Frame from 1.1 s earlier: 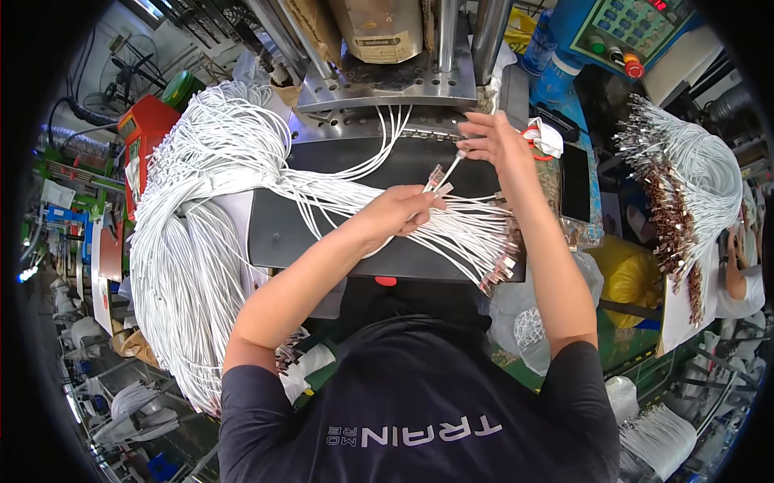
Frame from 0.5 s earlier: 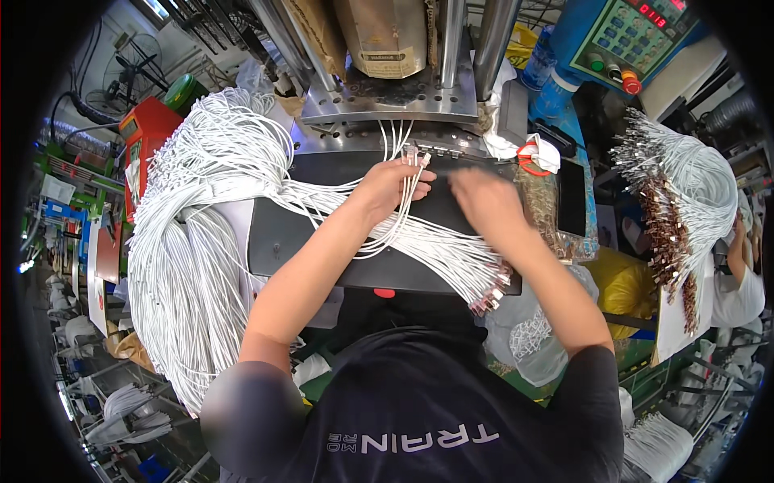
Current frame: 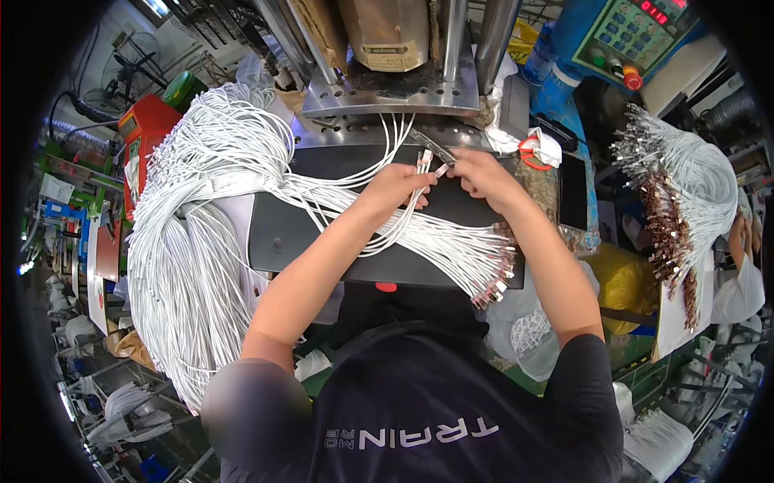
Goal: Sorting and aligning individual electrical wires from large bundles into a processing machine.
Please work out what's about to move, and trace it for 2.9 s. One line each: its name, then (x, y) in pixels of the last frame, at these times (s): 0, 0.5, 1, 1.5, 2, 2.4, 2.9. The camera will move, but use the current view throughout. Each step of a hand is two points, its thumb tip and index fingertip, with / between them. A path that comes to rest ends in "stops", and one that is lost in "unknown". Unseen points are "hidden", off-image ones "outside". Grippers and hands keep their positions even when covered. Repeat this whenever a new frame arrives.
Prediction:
metal connector jig bar: (435, 149) (436, 152) (437, 157) (440, 154) (434, 161) (440, 161) (431, 174)
small bunch of white USB cables: (404, 215) (403, 218) (399, 219) (404, 215) (400, 220) (399, 222) (398, 235)
left hand: (431, 176)/(432, 181) (435, 175)/(436, 182) (431, 184)/(428, 189) (429, 174)/(428, 182) (426, 178)/(423, 188) (410, 169)/(413, 184) (377, 116)/(374, 116)
right hand: (453, 162)/(445, 151) (451, 164)/(445, 155) (454, 176)/(448, 164) (448, 172)/(449, 161) (444, 186)/(451, 172) (446, 182)/(449, 171) (445, 112)/(452, 97)

